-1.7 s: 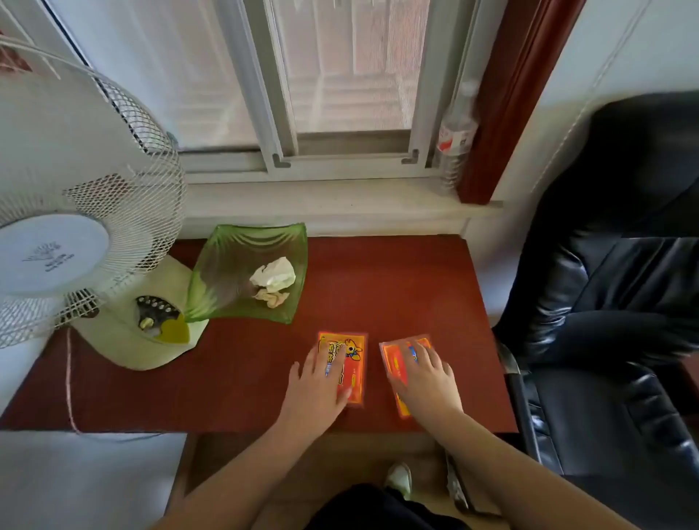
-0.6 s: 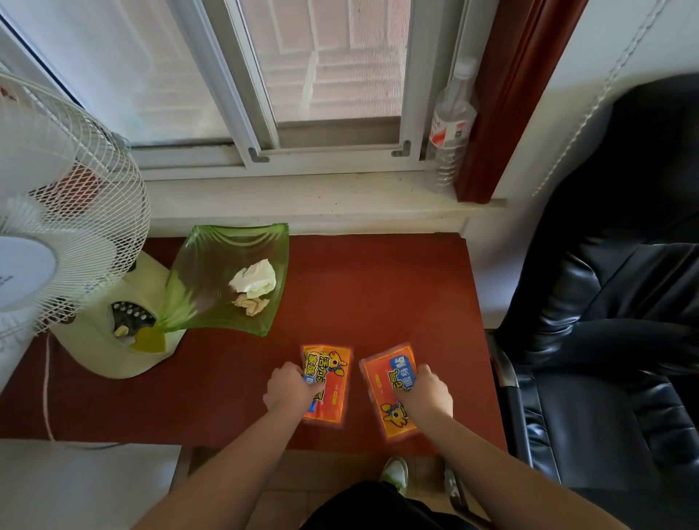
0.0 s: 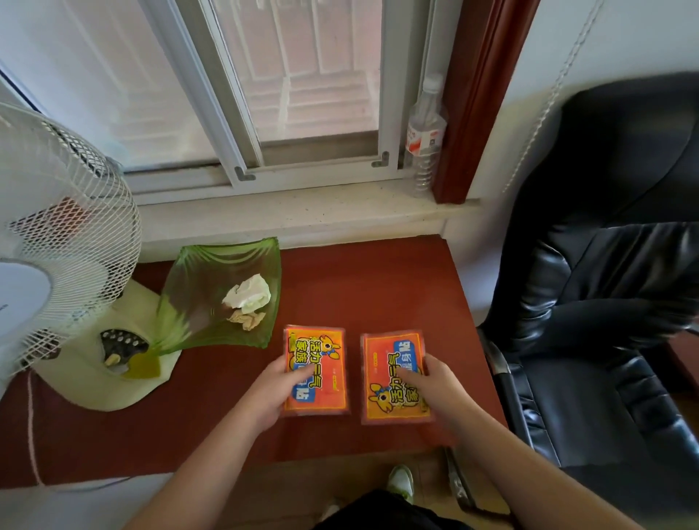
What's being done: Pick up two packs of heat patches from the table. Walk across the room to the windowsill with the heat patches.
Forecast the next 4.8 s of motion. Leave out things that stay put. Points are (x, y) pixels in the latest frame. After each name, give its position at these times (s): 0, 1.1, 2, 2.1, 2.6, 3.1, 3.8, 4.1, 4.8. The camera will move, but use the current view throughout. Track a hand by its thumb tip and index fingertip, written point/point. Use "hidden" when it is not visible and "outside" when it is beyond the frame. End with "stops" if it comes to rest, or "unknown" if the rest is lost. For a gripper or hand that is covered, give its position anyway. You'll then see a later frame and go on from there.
orange heat patch pack: (316, 370) (546, 523) outside outside hidden hidden hidden hidden hidden
orange heat patch pack: (395, 377) outside hidden hidden hidden hidden hidden hidden hidden
left hand: (317, 367)/(317, 356) (543, 497)/(554, 503) outside outside unknown
right hand: (396, 369)/(400, 364) outside unknown

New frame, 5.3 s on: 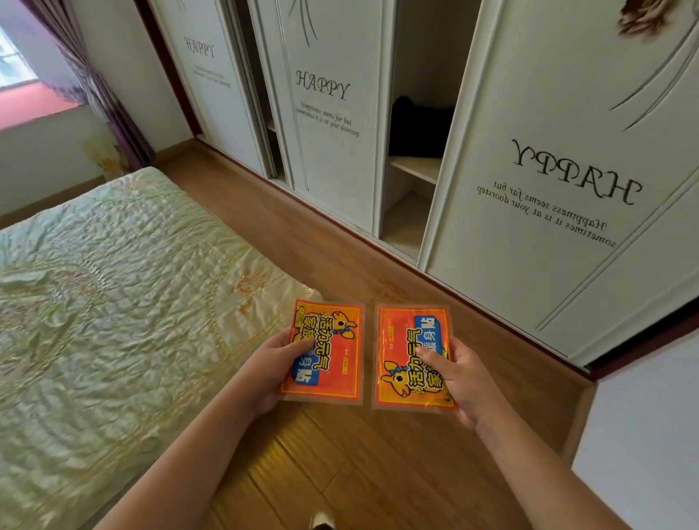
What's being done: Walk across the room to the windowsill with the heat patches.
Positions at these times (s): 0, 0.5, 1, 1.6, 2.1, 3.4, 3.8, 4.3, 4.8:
orange heat patch pack: (325, 352) (322, 240) (327, 184) (314, 142) (261, 119) (168, 84) (143, 72) (131, 56) (113, 59)
orange heat patch pack: (414, 357) (383, 239) (374, 182) (353, 140) (296, 111) (198, 71) (172, 58) (160, 51) (137, 50)
left hand: (316, 341)/(321, 336) (314, 233)/(317, 230) (321, 177)/(324, 175) (308, 137)/(309, 138) (257, 116)/(258, 118) (162, 81)/(163, 82) (138, 70)/(139, 71) (126, 52)/(127, 56) (107, 55)/(109, 59)
right hand: (414, 348)/(418, 338) (382, 231)/(385, 229) (374, 175)/(376, 173) (352, 136)/(352, 134) (295, 107)/(294, 107) (195, 65)/(196, 72) (169, 51)/(171, 58) (157, 48)/(157, 49) (135, 47)/(134, 48)

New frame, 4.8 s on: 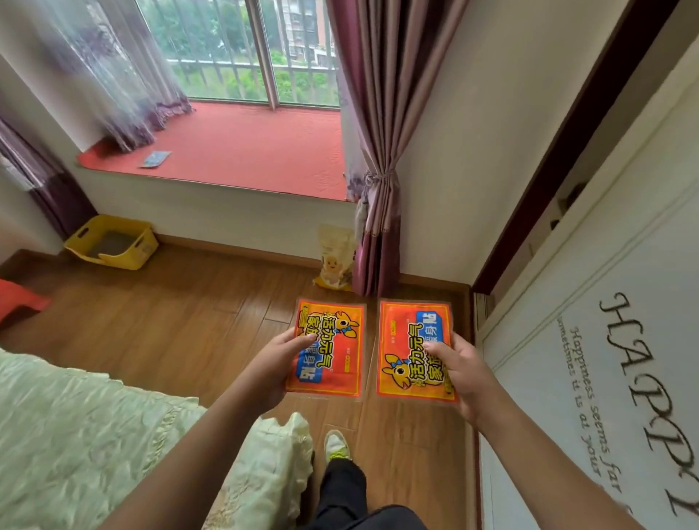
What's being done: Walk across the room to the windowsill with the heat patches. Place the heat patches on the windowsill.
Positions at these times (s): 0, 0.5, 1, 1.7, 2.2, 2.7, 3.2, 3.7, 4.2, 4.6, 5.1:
orange heat patch pack: (328, 349) (302, 243) (283, 186) (173, 164) (131, 147) (108, 125) (73, 121) (74, 113) (93, 101) hidden hidden
orange heat patch pack: (417, 351) (362, 233) (326, 168) (218, 149) (175, 133) (144, 111) (112, 112) (107, 110) (115, 106) (125, 114) (142, 140)
left hand: (318, 339)/(323, 334) (294, 232)/(298, 233) (275, 176)/(278, 182) (165, 160)/(168, 161) (121, 140)/(125, 145) (99, 118)/(103, 124) (63, 116)/(69, 120) (71, 106)/(78, 111) (99, 93)/(105, 100) (120, 108)/(126, 111) (137, 138)/(140, 142)
right hand: (422, 341)/(420, 335) (365, 225)/(362, 221) (327, 164)/(322, 159) (216, 145)/(214, 145) (173, 128)/(172, 128) (143, 107)/(141, 108) (110, 109)/(110, 109) (107, 107)/(106, 107) (117, 104)/(118, 103) (128, 113)/(137, 113) (151, 137)/(148, 136)

